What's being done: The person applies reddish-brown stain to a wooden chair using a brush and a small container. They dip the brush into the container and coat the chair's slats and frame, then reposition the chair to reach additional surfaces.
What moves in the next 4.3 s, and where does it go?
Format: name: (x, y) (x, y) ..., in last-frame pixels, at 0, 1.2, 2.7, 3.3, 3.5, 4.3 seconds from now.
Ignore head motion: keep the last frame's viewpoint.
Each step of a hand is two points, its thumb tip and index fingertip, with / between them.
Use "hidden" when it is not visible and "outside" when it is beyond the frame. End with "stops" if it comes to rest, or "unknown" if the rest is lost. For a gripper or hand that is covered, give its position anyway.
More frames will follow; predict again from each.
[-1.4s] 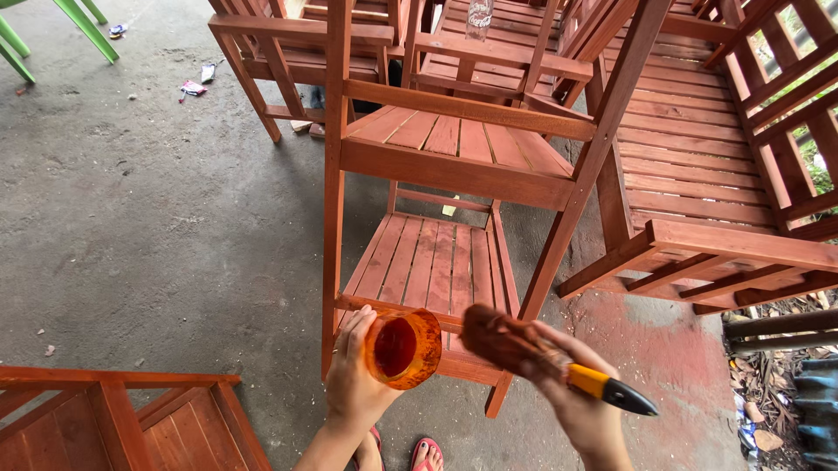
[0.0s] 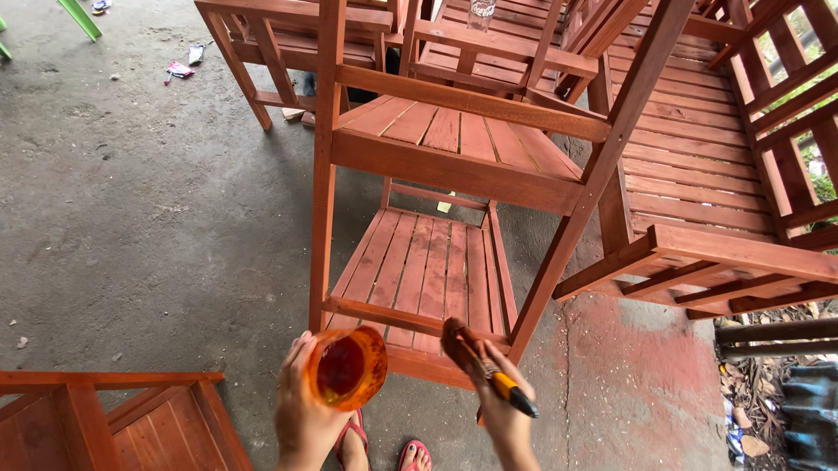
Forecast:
orange plastic stain cup: (347, 369) (300, 367) (229, 351) (228, 360) (221, 363) (256, 364)
paintbrush with yellow and black handle: (484, 368) (404, 369) (350, 352) (419, 361) (319, 336) (388, 342)
left hand: (362, 393)/(310, 341) (332, 393)/(268, 338) (272, 368)/(201, 333) (272, 371)/(198, 346) (268, 375)/(197, 350) (300, 380)/(229, 350)
right hand: (474, 367)/(487, 340) (398, 374)/(414, 347) (337, 358)/(360, 326) (408, 360)/(414, 333) (327, 343)/(319, 312) (387, 349)/(386, 316)

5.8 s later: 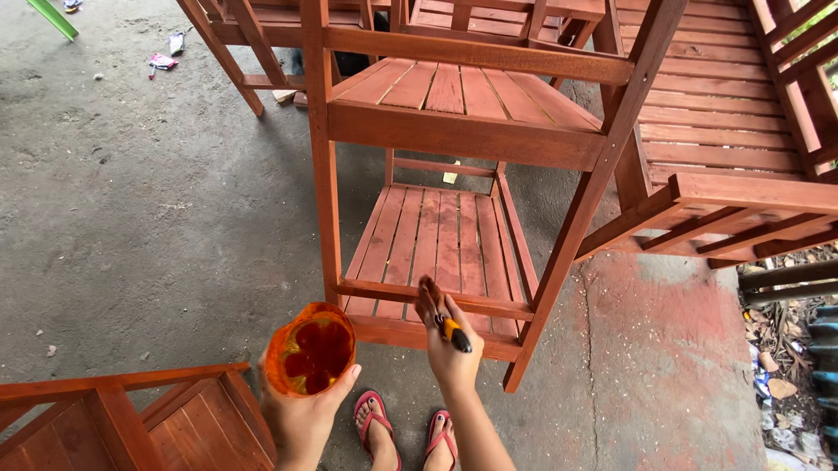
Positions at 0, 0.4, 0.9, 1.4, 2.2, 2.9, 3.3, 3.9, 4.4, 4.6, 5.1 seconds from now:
orange plastic stain cup: (310, 351) (300, 348) (266, 335) (262, 313) (241, 298) (228, 285) (207, 292) (226, 255) (223, 216) (241, 207) (310, 190)
paintbrush with yellow and black handle: (443, 318) (531, 308) (430, 302) (414, 302) (398, 295) (370, 233) (342, 289) (342, 96) (339, 249) (343, 179) (644, 203)
left hand: (354, 367)/(286, 338) (345, 359)/(274, 338) (309, 346)/(236, 322) (301, 329)/(231, 299) (281, 316)/(204, 284) (272, 299)/(192, 271) (254, 300)/(168, 279) (272, 267)/(183, 243) (272, 233)/(173, 203) (288, 224)/(195, 192) (353, 213)/(274, 171)
right hand: (434, 318)/(450, 296) (518, 302)/(529, 283) (425, 307)/(429, 281) (407, 300)/(417, 272) (386, 279)/(398, 278) (363, 246)/(356, 216) (343, 300)/(315, 282) (349, 91)/(316, 82) (338, 258)/(313, 244) (343, 185)/(321, 162) (624, 195)/(642, 174)

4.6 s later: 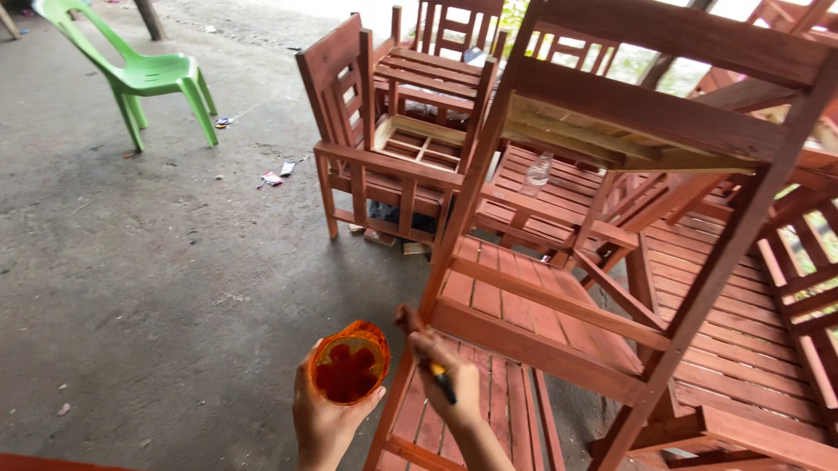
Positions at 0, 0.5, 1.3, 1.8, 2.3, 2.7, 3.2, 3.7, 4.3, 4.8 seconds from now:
orange plastic stain cup: (350, 364) (411, 363) (378, 304) (373, 241) (355, 212) (331, 196) (344, 166) (365, 101) (399, 58) (421, 53)
paintbrush with yellow and black handle: (427, 355) (687, 450) (647, 353) (464, 279) (533, 82) (415, 220) (389, 123) (410, 67) (424, 17) (447, 42)
left hand: (380, 386)/(322, 344) (431, 389)/(381, 339) (405, 330)/(352, 289) (395, 282)/(364, 228) (382, 263)/(361, 206) (360, 247)/(343, 194) (362, 214)/(349, 167) (380, 143)/(367, 115) (407, 99)/(404, 76) (432, 91)/(426, 67)
right hand: (424, 358)/(415, 338) (659, 432)/(675, 419) (635, 338)/(643, 325) (466, 301)/(476, 276) (551, 103)/(538, 94) (447, 262)/(439, 232) (399, 152)/(409, 143) (419, 92)/(431, 86) (441, 45)/(446, 50) (463, 71)/(468, 76)

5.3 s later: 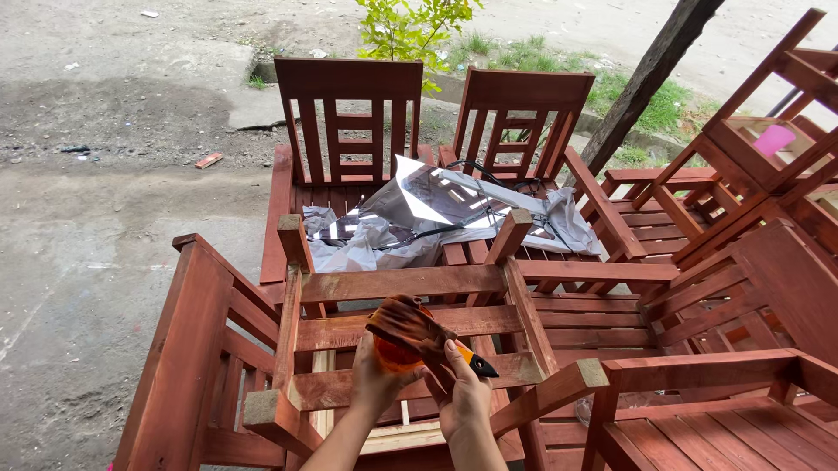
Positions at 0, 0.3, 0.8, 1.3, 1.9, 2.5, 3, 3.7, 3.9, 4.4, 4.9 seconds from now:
paintbrush with yellow and black handle: (431, 338) (432, 340) (431, 332) (423, 342) (417, 336) (416, 331) (416, 331) (416, 331) (416, 331) (416, 331) hidden
three-tier slatted wooden shelf rack: (727, 429) (727, 429) (727, 429) (727, 429) (727, 429) (727, 429) (727, 429) (727, 429) outside outside outside
left hand: (429, 369)/(397, 329) (422, 371)/(389, 326) (412, 371)/(384, 333) (417, 366)/(387, 329) (423, 375)/(393, 332) (425, 444)/(425, 408) outside outside outside outside outside
right hand: (453, 346)/(453, 344) (448, 349)/(443, 355) (444, 343)/(446, 340) (455, 348)/(435, 359) (435, 355)/(437, 373) (439, 401)/(435, 401) outside outside outside outside outside

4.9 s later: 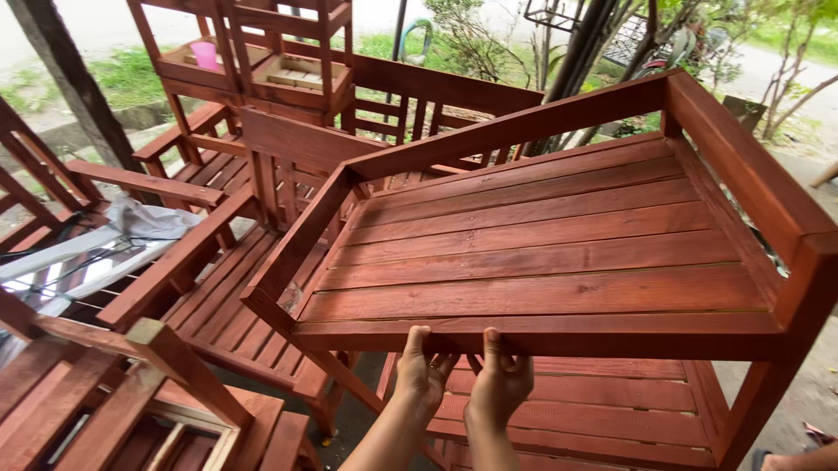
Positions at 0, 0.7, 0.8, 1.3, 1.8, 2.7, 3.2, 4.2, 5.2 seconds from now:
three-tier slatted wooden shelf rack: (543, 327) (690, 366) (709, 375) (767, 398) (769, 404) (721, 400) (676, 380) (597, 373) (543, 382)
left hand: (424, 322)/(434, 326) (507, 335)/(511, 339) (528, 340)/(530, 345) (643, 377)/(608, 385) (575, 435)/(570, 430) (533, 390)/(526, 377) (546, 387)/(521, 385) (410, 367)/(416, 373) (403, 408)/(358, 389)
right hand: (493, 330)/(500, 331) (690, 376)/(690, 374) (700, 378)/(687, 379) (710, 400)/(692, 395) (587, 398)/(585, 399) (522, 421)/(538, 423) (518, 406)/(548, 410) (404, 423)/(427, 405) (530, 463)/(556, 441)

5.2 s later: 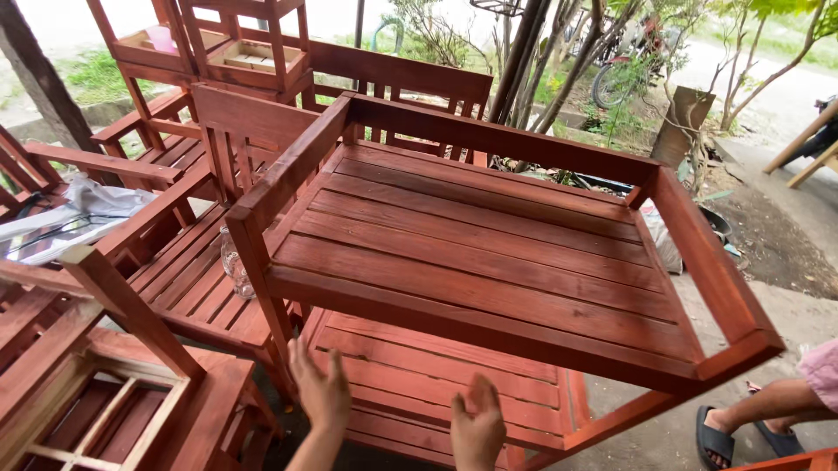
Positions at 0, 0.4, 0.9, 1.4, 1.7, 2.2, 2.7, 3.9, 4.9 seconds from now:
three-tier slatted wooden shelf rack: (471, 321) (465, 324) (481, 275) (480, 226) (479, 217) (479, 185) (481, 169) (493, 165) (493, 165)
left hand: (336, 341)/(296, 329) (424, 334)/(374, 297) (422, 270)/(412, 216) (439, 199)/(444, 151) (438, 186)/(447, 137) (438, 155)/(451, 113) (440, 144)/(450, 105) (405, 184)/(415, 190) (169, 339)/(211, 350)
right hand: (457, 391)/(482, 373) (463, 371)/(509, 323) (530, 287)/(533, 235) (541, 208)/(539, 171) (538, 194)/(537, 157) (529, 163)/(529, 131) (520, 149)/(521, 122) (418, 169)/(406, 167) (157, 311)/(135, 328)

